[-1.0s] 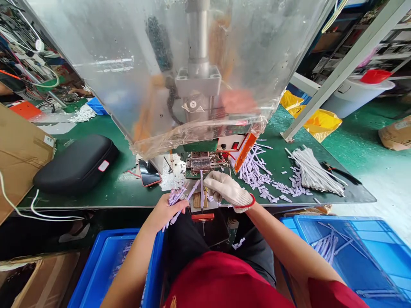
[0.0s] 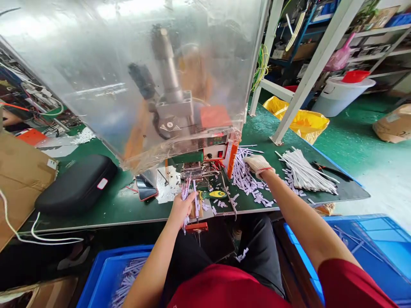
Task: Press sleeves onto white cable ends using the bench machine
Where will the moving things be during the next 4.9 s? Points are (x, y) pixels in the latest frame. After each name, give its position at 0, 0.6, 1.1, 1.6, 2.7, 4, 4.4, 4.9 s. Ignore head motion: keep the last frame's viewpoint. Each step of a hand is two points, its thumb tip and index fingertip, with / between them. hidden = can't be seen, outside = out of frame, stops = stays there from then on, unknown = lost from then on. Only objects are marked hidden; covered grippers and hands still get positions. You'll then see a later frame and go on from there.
bundle of lavender cables: (187, 202) (166, 212) (162, 217) (166, 216) (184, 202) (166, 215) (176, 216) (169, 212)
short lavender cable: hidden (203, 207) (195, 198) (195, 201) (193, 199) hidden hidden hidden
short lavender cable: hidden hidden hidden hidden (252, 168) (195, 200) stops
left hand: (196, 191)/(196, 196) (173, 198)/(173, 207) (169, 205)/(170, 213) (177, 207)/(175, 220) (195, 193)/(194, 200) (179, 208)/(177, 218) (190, 214)/(183, 224) (178, 206)/(173, 223)
right hand: (243, 159)/(244, 165) (198, 192)/(202, 202) (190, 186)/(194, 193) (192, 185)/(197, 192) (249, 168)/(249, 167) (191, 185)/(195, 192) (201, 196)/(205, 204) (241, 161)/(243, 163)

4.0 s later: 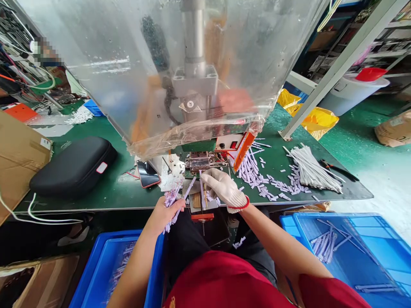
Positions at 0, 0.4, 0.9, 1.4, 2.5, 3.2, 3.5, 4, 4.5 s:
bundle of lavender cables: (172, 204) (184, 205) (175, 201) (177, 200) (162, 213) (167, 209) (175, 203) (177, 198) (191, 191)
left hand: (185, 197)/(183, 207) (199, 204)/(190, 213) (184, 196)/(179, 212) (189, 192)/(188, 200) (171, 203)/(174, 208) (180, 202)/(179, 207) (188, 202)/(184, 210) (187, 195)/(189, 190) (202, 186)/(195, 197)
right hand: (199, 175)/(202, 182) (211, 187)/(214, 195) (250, 153)/(251, 155) unknown

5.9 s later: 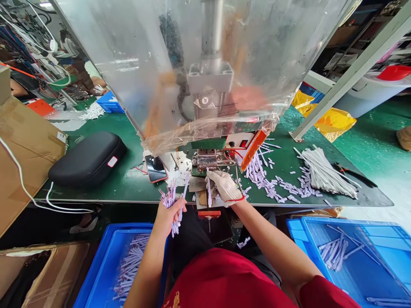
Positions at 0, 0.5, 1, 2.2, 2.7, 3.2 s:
bundle of lavender cables: (172, 207) (181, 201) (177, 210) (105, 255) (130, 278) (130, 278)
yellow and black screwdriver: (228, 184) (228, 184) (228, 184) (228, 184) (228, 184) (232, 192)
left hand: (185, 198)/(184, 204) (194, 197)/(191, 207) (192, 206)/(188, 216) (113, 238)/(117, 244) (126, 282)/(131, 282) (136, 249)/(133, 243)
right hand: (206, 171)/(207, 180) (213, 171)/(217, 181) (263, 159)/(259, 168) (243, 200)/(237, 204) (225, 202)/(224, 197) (231, 198)/(229, 188)

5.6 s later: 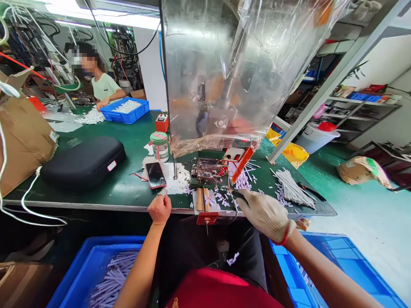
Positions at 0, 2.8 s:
yellow and black screwdriver: (238, 195) (222, 195)
left hand: (165, 194)/(166, 202) (250, 254)/(243, 256)

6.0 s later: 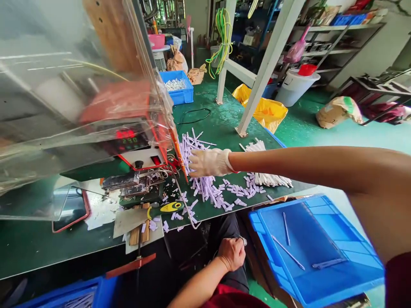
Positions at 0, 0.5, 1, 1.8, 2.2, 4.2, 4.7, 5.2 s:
handful of loose lavender cables: (299, 252) (299, 252) (299, 252) (299, 252) (299, 252) hidden hidden (292, 244)
left hand: (242, 247)/(245, 249) (244, 246)/(245, 250) (252, 248)/(248, 252) stops
right hand: (201, 169)/(195, 177) (346, 203)/(341, 203) (316, 238)/(320, 243) (313, 238)/(312, 236) (320, 229)/(322, 231) unknown

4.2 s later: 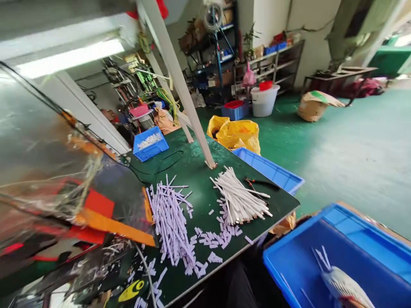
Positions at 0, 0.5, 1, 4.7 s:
handful of loose lavender cables: hidden hidden outside (162, 196)

